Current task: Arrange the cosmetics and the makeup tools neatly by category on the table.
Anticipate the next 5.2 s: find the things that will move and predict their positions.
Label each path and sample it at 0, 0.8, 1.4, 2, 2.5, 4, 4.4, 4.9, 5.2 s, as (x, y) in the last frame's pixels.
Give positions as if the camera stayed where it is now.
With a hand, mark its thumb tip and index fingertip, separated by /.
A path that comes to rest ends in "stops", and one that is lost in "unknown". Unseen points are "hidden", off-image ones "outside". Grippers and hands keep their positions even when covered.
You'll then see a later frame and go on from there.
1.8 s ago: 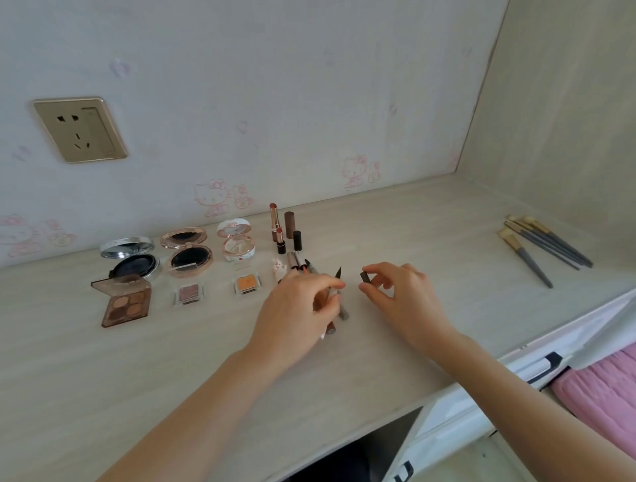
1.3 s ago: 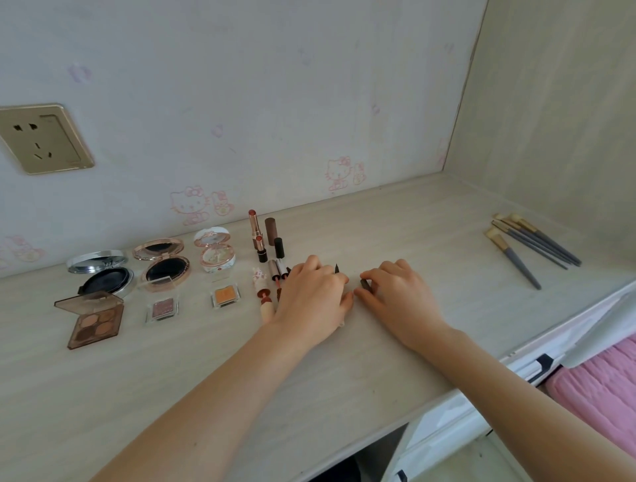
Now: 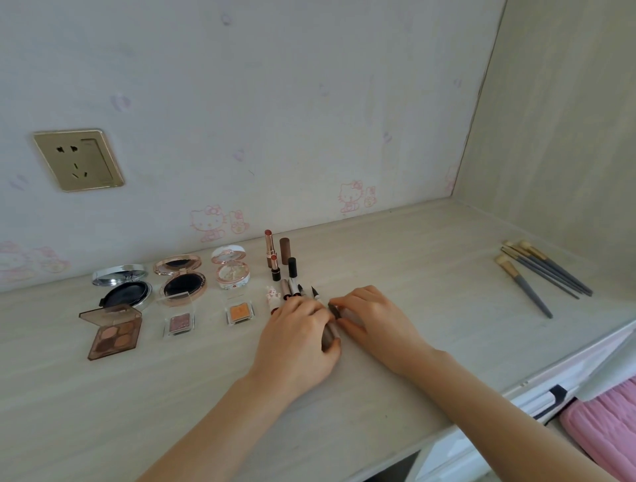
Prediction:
white eyeliner pen: (320, 302) (332, 307) stops
wide gray-handled makeup brush: (524, 286) (524, 286) (524, 286) (501, 287) (471, 249) (473, 244) (474, 252) (507, 251) (495, 255)
tapered gray-handled makeup brush: (558, 268) (558, 268) (558, 268) (541, 270) (550, 274) (539, 265) (553, 273) (580, 284) (573, 290)
slim fluffy gray makeup brush: (549, 269) (549, 269) (549, 269) (549, 269) (549, 269) (549, 269) (554, 265) (586, 273) (586, 277)
thin gray detail brush: (543, 269) (543, 269) (543, 269) (543, 269) (543, 269) (496, 250) (504, 248) (501, 252) (499, 254)
thin gray makeup brush: (545, 275) (545, 275) (545, 275) (545, 275) (545, 275) (545, 275) (545, 275) (521, 281) (507, 281)
left hand: (340, 330)/(338, 313) (449, 306)/(454, 298) (533, 288)/(523, 270) (495, 266)/(486, 261) (461, 253)/(453, 252) (472, 254)/(470, 255) (476, 260)/(480, 258) (494, 269)/(482, 258) (484, 284)/(474, 274)
right hand: (341, 317)/(334, 305) (490, 300)/(482, 288) (559, 258)/(556, 249) (533, 274)/(532, 267) (543, 279)/(552, 283) (499, 266)/(517, 266) (516, 264)/(521, 271) (543, 272)/(533, 275) (537, 279)/(527, 280)

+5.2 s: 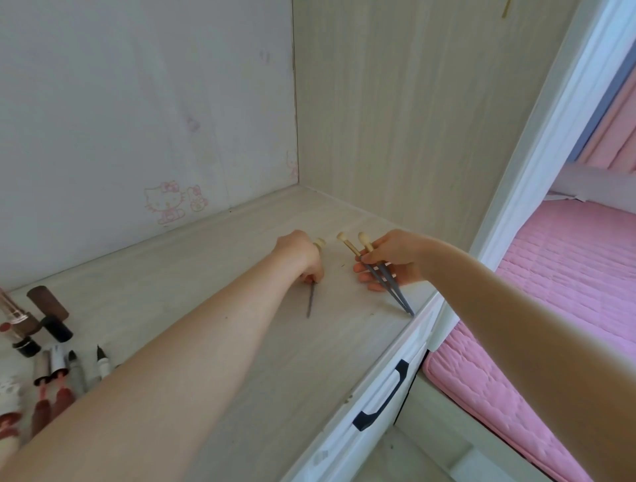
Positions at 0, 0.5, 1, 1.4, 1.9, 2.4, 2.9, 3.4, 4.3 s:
wide gray-handled makeup brush: (316, 250) (255, 273) (23, 373) outside outside outside outside stops
tapered gray-handled makeup brush: (387, 274) (363, 282) (210, 346) (23, 470) outside outside outside outside outside
slim fluffy gray makeup brush: (375, 271) (307, 311) hidden hidden hidden hidden hidden hidden hidden
thin gray detail brush: (286, 265) (272, 274) (70, 365) outside outside hidden hidden hidden outside
thin gray makeup brush: (312, 288) (237, 286) outside hidden hidden hidden hidden hidden outside
left hand: (320, 280)/(309, 271) (274, 268)/(280, 271) (65, 353)/(83, 360) outside outside outside outside outside outside
right hand: (365, 264)/(358, 266) (342, 261)/(331, 266) (174, 321)/(160, 327) outside outside outside outside outside outside

